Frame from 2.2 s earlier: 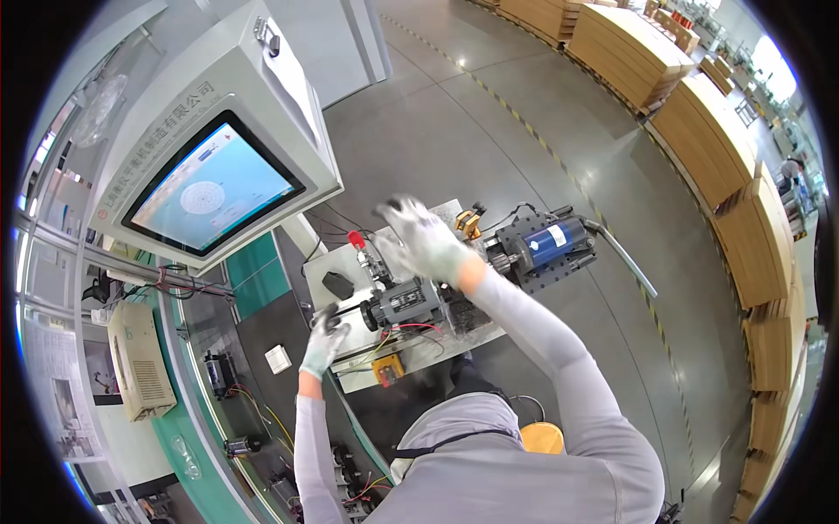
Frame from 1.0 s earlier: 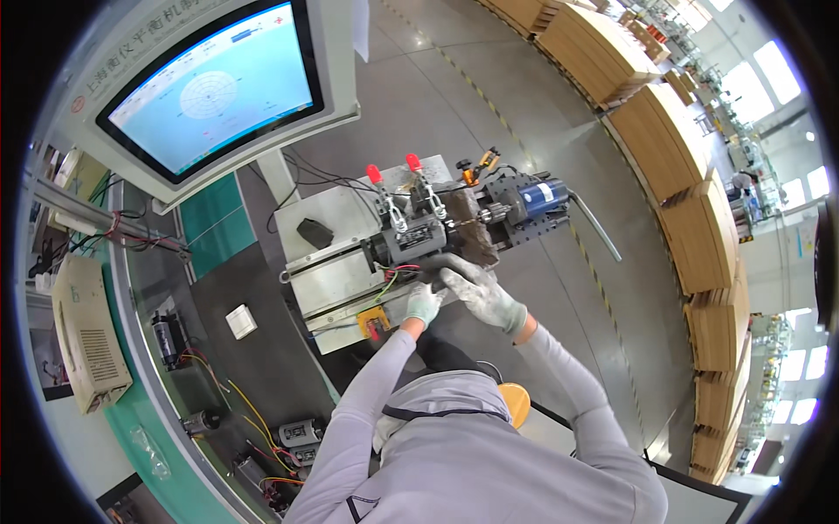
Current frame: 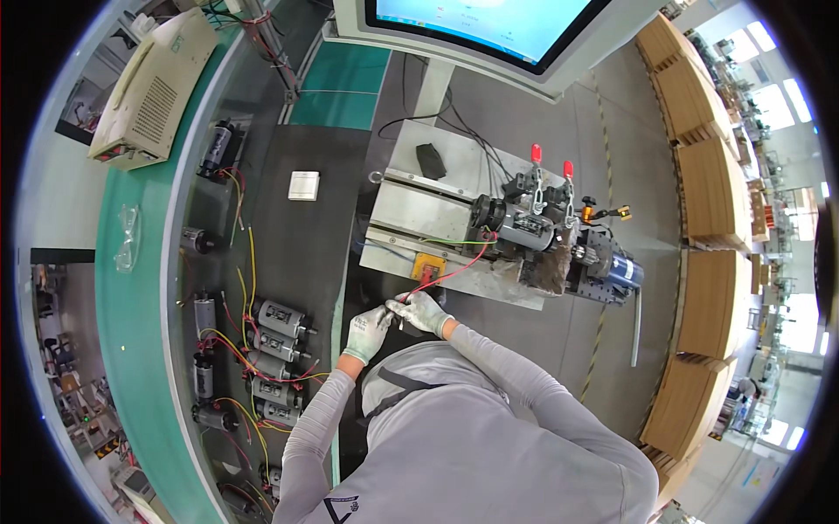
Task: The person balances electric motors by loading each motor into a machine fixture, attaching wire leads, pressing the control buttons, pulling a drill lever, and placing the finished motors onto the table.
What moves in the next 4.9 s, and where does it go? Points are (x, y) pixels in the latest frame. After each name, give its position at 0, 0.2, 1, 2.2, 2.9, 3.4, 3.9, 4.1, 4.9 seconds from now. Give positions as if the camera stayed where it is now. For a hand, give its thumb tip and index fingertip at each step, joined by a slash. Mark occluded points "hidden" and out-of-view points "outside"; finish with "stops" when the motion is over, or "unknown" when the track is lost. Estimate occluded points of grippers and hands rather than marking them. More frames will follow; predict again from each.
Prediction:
grey cylindrical electric motor with wire leads: (195, 240) (195, 240) (195, 240) (195, 240) (195, 240) (195, 240) (199, 209) (214, 196) (281, 272)
left hand: (388, 314)/(385, 312) (414, 284)/(405, 265) (431, 277)/(429, 254) (424, 294)/(421, 288) (447, 306)/(447, 294) (321, 211)/(301, 192) (196, 208)/(195, 223) (216, 190)/(216, 209) (311, 260)/(299, 289)
right hand: (389, 303)/(394, 310) (433, 274)/(436, 268) (434, 268)/(435, 262) (437, 291)/(436, 287) (432, 273)/(437, 270) (496, 351)/(496, 358) (481, 409)/(477, 413) (488, 413)/(483, 415) (491, 338)/(487, 342)

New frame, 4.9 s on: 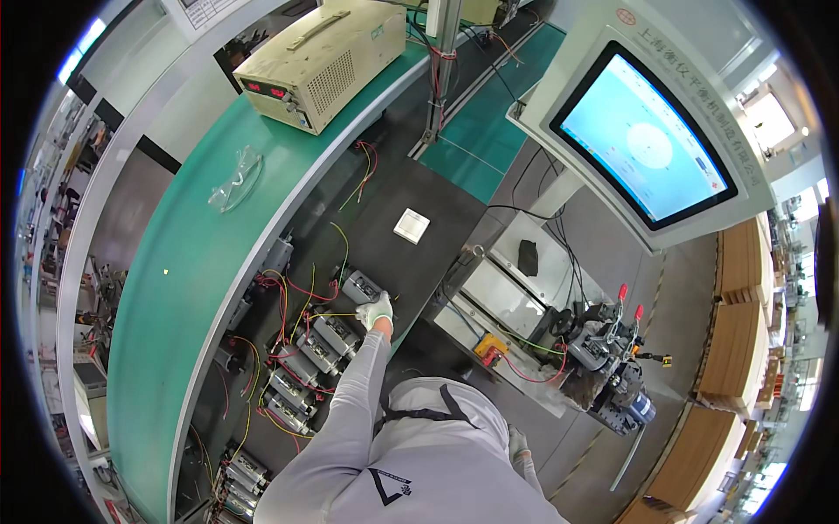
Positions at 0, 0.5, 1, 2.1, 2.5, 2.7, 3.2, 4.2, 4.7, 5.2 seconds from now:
grey cylindrical electric motor with wire leads: (589, 351) (589, 351) (589, 351) (589, 351) (589, 351) (589, 351) (589, 351) (581, 342) (570, 337) (570, 334)
grey cylindrical electric motor with wire leads: (364, 291) (371, 289) (380, 291) (354, 313) stops
left hand: (386, 291)/(361, 309) (384, 299)/(379, 283) (386, 285)/(379, 282) (412, 252)/(412, 231) (411, 255)/(411, 232) (412, 255)/(413, 232) (413, 255)/(413, 232) (550, 301)/(554, 292) (536, 293)/(537, 286) (534, 283)/(528, 267)
right hand: (507, 425)/(502, 427) (506, 428)/(499, 431) (500, 385)/(493, 387) (483, 354)/(479, 355) (481, 355)/(474, 360) (484, 354)/(476, 358) (482, 355)/(477, 359) (514, 390)/(511, 387) (530, 445)/(524, 448) (608, 468)/(615, 473)

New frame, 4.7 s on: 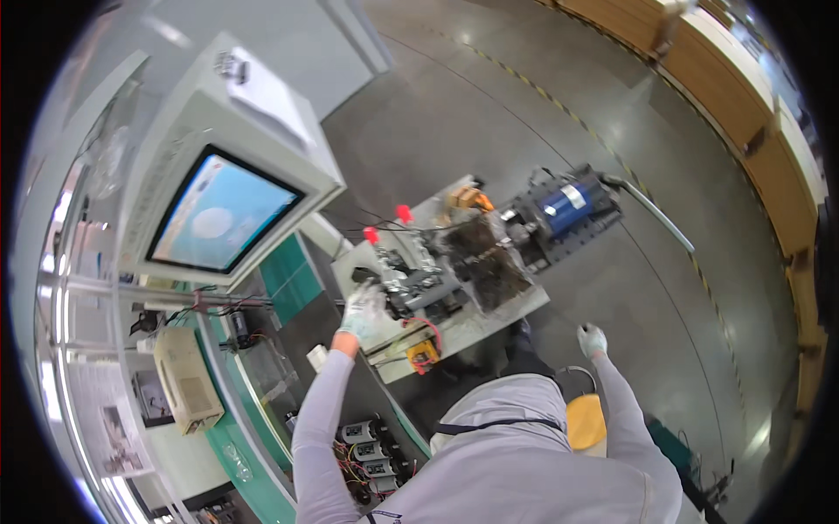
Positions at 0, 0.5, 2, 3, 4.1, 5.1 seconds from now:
long metal drill lever: (658, 215) (658, 215) (642, 231) (658, 216) stops
left hand: (379, 301)/(378, 293) (367, 302)/(361, 294) (354, 300)/(353, 293) (337, 336)/(323, 330) (426, 472)/(412, 475) (353, 438)/(352, 438)
right hand: (579, 326)/(582, 330) (659, 241)/(672, 232) (646, 272)/(651, 278) (573, 383)/(583, 383) (534, 348)/(542, 350) (552, 394)/(553, 396)

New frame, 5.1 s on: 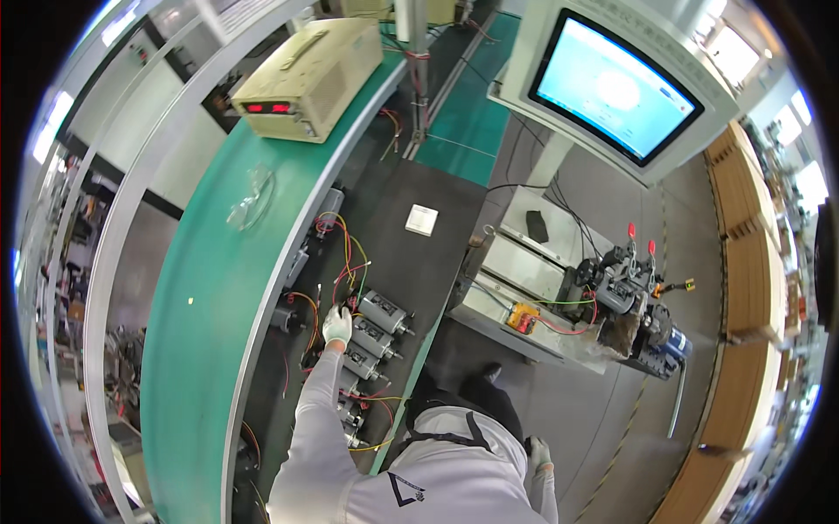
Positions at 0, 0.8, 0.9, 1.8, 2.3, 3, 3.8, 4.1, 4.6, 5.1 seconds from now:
grey cylindrical electric motor with wire leads: (612, 291) (612, 291) (612, 291) (612, 291) (612, 291) (612, 291) (612, 291) (590, 291) (454, 305) (274, 352)
red-handled toggle clamp: (652, 259) (652, 259) (652, 259) (652, 259) (652, 259) (632, 251) (657, 255) stops
left hand: (345, 306)/(337, 304) (380, 334)/(368, 324) (399, 318)/(392, 305) (424, 245)/(421, 223) (523, 335)/(527, 324) (611, 229)/(598, 229) (596, 301)/(600, 292) (591, 306)/(589, 294) (463, 326)/(447, 294) (284, 364)/(261, 350)
right hand: (529, 436)/(524, 438) (504, 329)/(505, 331) (507, 327)/(508, 327) (511, 333)/(511, 337) (504, 334)/(511, 335) (632, 236)/(631, 233) (624, 300)/(624, 303) (636, 310)/(634, 306) (576, 328)/(577, 332) (532, 349)/(538, 354)

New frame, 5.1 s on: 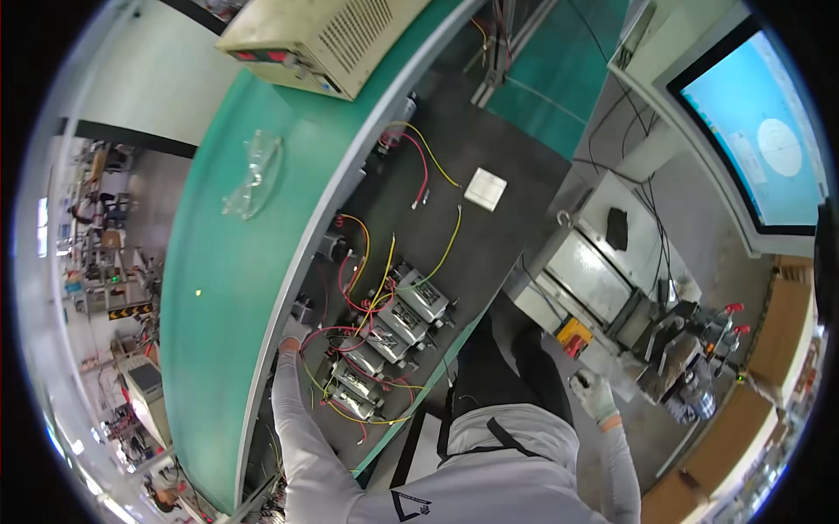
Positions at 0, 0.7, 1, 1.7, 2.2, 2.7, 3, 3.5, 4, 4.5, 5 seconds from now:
grey cylindrical electric motor with wire leads: (302, 316) hidden hidden hidden hidden hidden hidden hidden hidden (313, 302) (313, 302)
grey cylindrical electric motor with wire leads: (422, 295) (427, 297) (433, 291) (455, 268) (439, 271) (451, 264) (536, 283) (655, 343) (672, 348) stops
red-handled toggle clamp: (722, 316) (722, 316) (722, 316) (722, 316) (722, 316) (722, 316) (722, 316) (722, 316) (722, 316) (705, 303) (712, 314)
left hand: (311, 327)/(288, 309) (424, 320)/(445, 292) (432, 313)/(444, 281) (465, 285)/(466, 252) (407, 289)/(405, 259) (412, 280)/(416, 245) (479, 283)/(505, 242) (621, 327)/(647, 298) (622, 284)/(627, 254) (530, 347)/(527, 330) (597, 370)/(589, 361)
right hand: (573, 379)/(577, 383) (508, 355)/(517, 360) (521, 343)/(525, 341) (477, 260)/(482, 258) (468, 268)/(476, 255) (485, 259)/(504, 261) (573, 299)/(574, 298) (671, 364)/(667, 359) (737, 299)/(735, 290) (712, 253)/(693, 260) (638, 391)/(647, 372)

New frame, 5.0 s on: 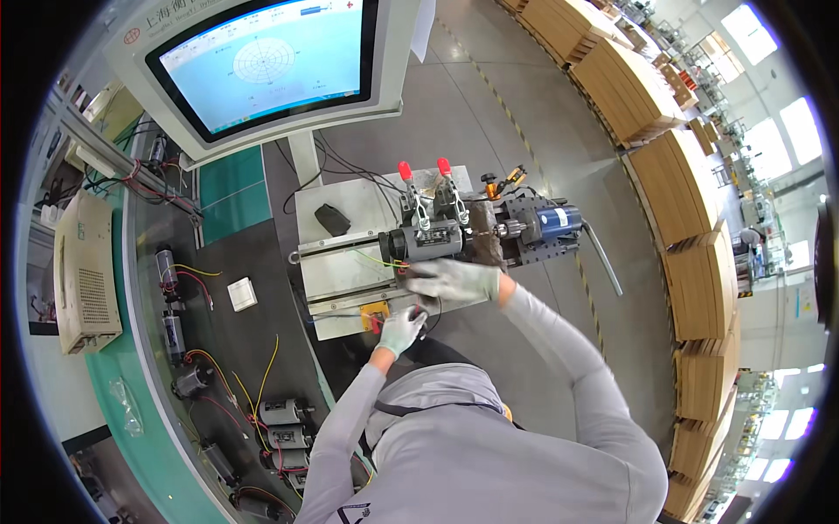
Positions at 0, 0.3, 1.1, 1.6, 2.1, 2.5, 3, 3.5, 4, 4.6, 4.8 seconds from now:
left hand: (425, 313)/(418, 313) (376, 356)/(369, 356) (370, 363)/(368, 362) (384, 335)/(381, 333) (368, 309)/(369, 304) (370, 311)/(364, 305) (390, 339)/(386, 336) (414, 336)/(413, 331) (345, 326)/(343, 319) (262, 310)/(247, 302) (191, 347)/(199, 362)
right hand: (424, 303)/(410, 286) (402, 307)/(407, 301) (376, 350)/(383, 355) (393, 324)/(392, 324) (396, 317)/(393, 311) (393, 327)/(392, 319) (398, 331)/(397, 324) (397, 316)/(402, 310) (427, 326)/(437, 322) (482, 367)/(481, 375) (483, 391)/(481, 394)

